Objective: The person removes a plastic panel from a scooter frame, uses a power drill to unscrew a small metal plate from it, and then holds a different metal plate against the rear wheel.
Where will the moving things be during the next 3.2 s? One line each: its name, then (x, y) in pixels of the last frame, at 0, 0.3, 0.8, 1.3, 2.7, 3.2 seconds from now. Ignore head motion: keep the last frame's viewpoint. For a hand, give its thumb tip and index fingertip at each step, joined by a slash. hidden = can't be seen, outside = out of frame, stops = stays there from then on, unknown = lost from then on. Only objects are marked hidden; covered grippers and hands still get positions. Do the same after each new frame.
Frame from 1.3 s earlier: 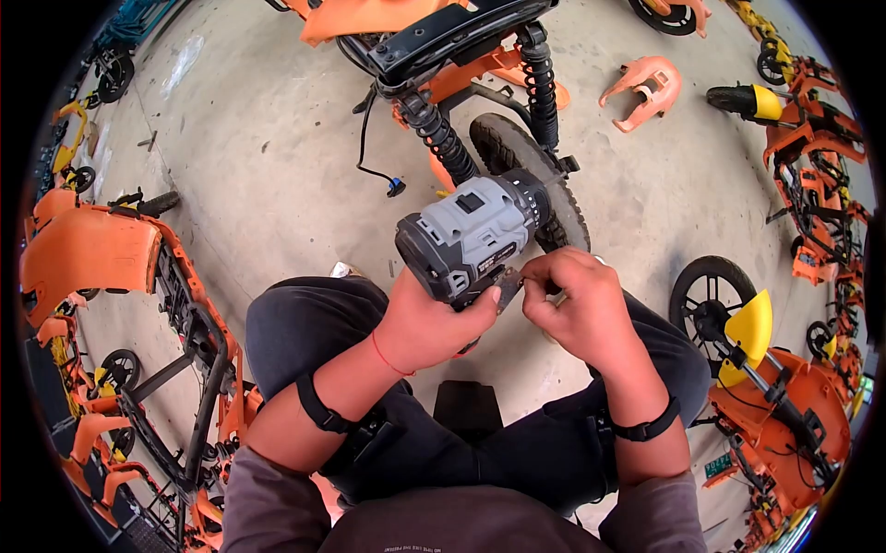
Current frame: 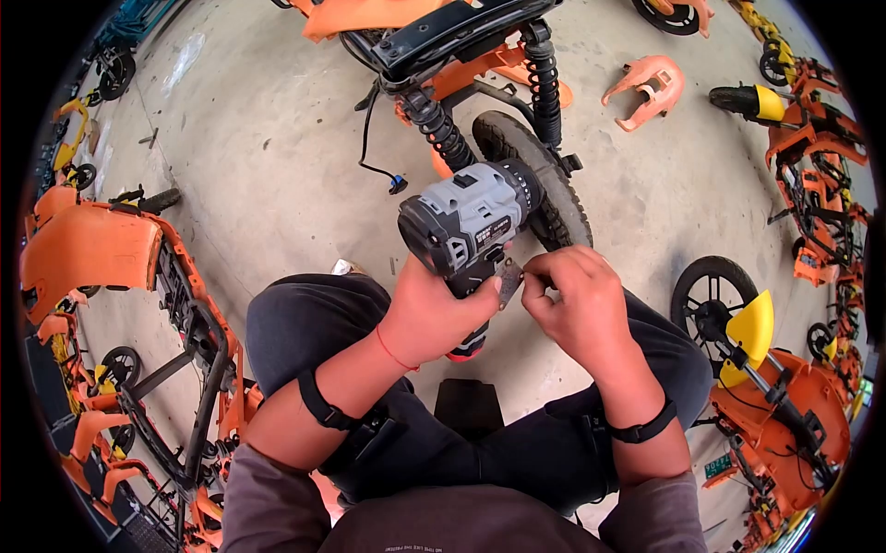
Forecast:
gray and black cordless drill: (467, 229) (466, 229) (463, 227) hidden (443, 212) (446, 210)
small metal plate with QR code: (509, 281) (509, 283) (509, 282) hidden (501, 269) (532, 255)
right hand: (534, 274)/(540, 270) (538, 272)/(543, 268) (538, 276)/(542, 268) (540, 280)/(543, 270) (520, 283)/(517, 283) (532, 269)/(520, 279)

